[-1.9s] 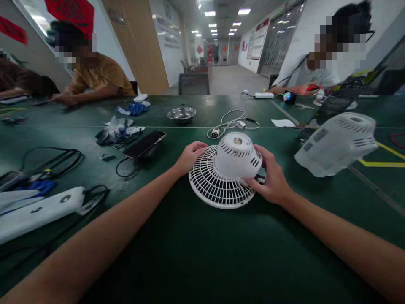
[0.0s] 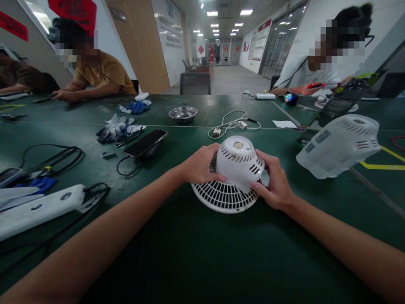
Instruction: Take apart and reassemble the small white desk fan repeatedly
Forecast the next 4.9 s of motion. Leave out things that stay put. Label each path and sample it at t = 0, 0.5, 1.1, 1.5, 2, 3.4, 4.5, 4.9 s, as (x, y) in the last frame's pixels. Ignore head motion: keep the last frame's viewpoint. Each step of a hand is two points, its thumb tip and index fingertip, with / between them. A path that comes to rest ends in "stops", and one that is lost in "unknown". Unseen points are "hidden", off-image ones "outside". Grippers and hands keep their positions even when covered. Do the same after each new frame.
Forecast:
white round fan grille with motor: (225, 187) (234, 183) (234, 182) (234, 182) (227, 172) (226, 177) (233, 171) (227, 165)
white vented motor cover: (239, 161) (238, 159) (237, 158) (236, 158) (235, 153) (238, 155) (268, 159) (279, 160)
left hand: (226, 182)/(232, 149) (229, 189)/(229, 133) (226, 191)/(233, 142) (225, 192)/(232, 142) (214, 155)/(211, 132) (206, 153)/(206, 149) (213, 159)/(211, 161) (209, 158)/(207, 160)
right hand: (250, 182)/(256, 150) (248, 184)/(250, 155) (247, 185)/(240, 163) (245, 186)/(238, 165) (253, 172)/(252, 150) (256, 175)/(254, 155) unknown

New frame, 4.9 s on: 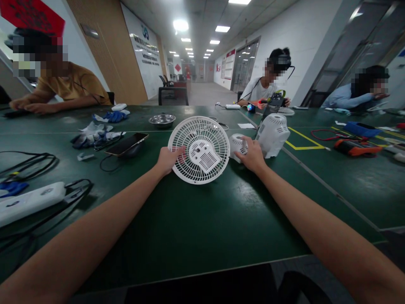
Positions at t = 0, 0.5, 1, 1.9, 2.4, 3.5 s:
white vented motor cover: (238, 147) (240, 148) (240, 148) (247, 147) (255, 147) (258, 149)
white vented motor cover with label: (276, 129) (275, 129) (284, 106) (263, 116) (276, 119) (283, 113)
stack of white motor covers: (272, 137) (270, 136) (273, 116) (258, 128) (269, 130) (265, 137)
right hand: (238, 151)/(243, 137) (263, 147)/(283, 136) (259, 134)/(279, 127) (248, 144)/(269, 131) (259, 143)/(280, 133) (274, 133)/(298, 119)

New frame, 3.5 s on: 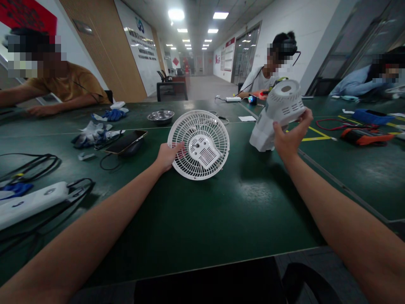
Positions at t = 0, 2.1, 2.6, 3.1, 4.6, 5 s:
white vented motor cover with label: (285, 101) (230, 141) stops

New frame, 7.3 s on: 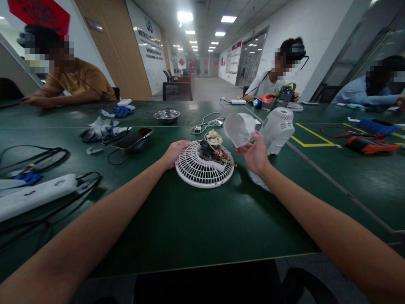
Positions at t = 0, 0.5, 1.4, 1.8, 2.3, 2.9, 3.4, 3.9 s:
white round fan grille with motor: (204, 163) (204, 166) (202, 173) (203, 175) (202, 176) (212, 171) (212, 169) (207, 181)
white vented motor cover with label: (240, 129) (211, 144) (213, 148) (213, 149) (212, 151) (217, 148) (223, 144) (219, 152)
left hand: (189, 144)/(192, 142) (190, 144)/(193, 141) (204, 158)/(206, 148) (204, 161)/(207, 148) (206, 167)/(212, 146) (212, 163)/(211, 140) (210, 152)/(208, 138) (210, 159)/(213, 150)
right hand: (250, 134)/(250, 128) (221, 160)/(224, 132) (219, 164)/(224, 131) (220, 163)/(224, 131) (222, 161)/(223, 132) (230, 153)/(230, 130) (225, 155)/(232, 130) (224, 165)/(226, 137)

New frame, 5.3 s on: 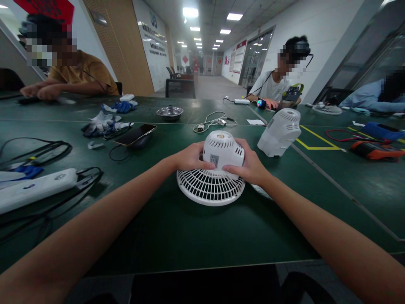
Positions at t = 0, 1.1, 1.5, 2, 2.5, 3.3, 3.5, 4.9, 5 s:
white round fan grille with motor: (211, 180) (219, 173) (219, 174) (218, 173) (219, 173) (223, 170) stops
left hand: (213, 167)/(219, 152) (214, 172)/(219, 126) (213, 170)/(220, 133) (213, 171)/(220, 134) (212, 170)/(220, 134) (210, 164)/(210, 129) (217, 170)/(212, 129) (214, 168)/(217, 131) (214, 168)/(216, 130)
right hand: (223, 169)/(229, 140) (227, 172)/(230, 135) (227, 172)/(229, 136) (228, 173)/(227, 137) (228, 173)/(228, 138) (233, 155)/(237, 130) (228, 161)/(235, 130) (224, 170)/(233, 131) (225, 171)/(234, 131)

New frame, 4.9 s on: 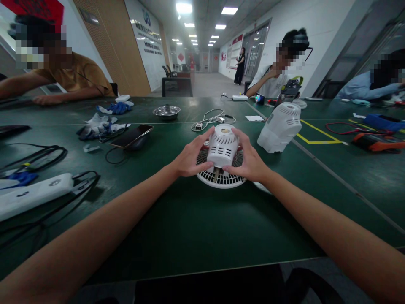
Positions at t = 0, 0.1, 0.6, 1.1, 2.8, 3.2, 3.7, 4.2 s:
white round fan grille with motor: (221, 171) (221, 171) (221, 172) (218, 162) (212, 147) (205, 144) stops
white vented motor cover with label: (223, 145) (223, 146) (222, 147) (229, 143) hidden (250, 139) stops
stack of white motor covers: (280, 127) (280, 127) (280, 127) (280, 127) (280, 127) (280, 127) (282, 127) (298, 109)
left hand: (213, 167)/(214, 129) (213, 168)/(213, 128) (213, 166)/(210, 129) (195, 141)/(195, 133) (198, 142)/(195, 144) (193, 141)/(190, 142) stops
right hand: (223, 169)/(231, 128) (224, 170)/(232, 129) (226, 170)/(230, 131) (244, 150)/(243, 127) (235, 144)/(233, 138) (249, 146)/(257, 129) (274, 136)/(299, 121) (276, 128)/(302, 119)

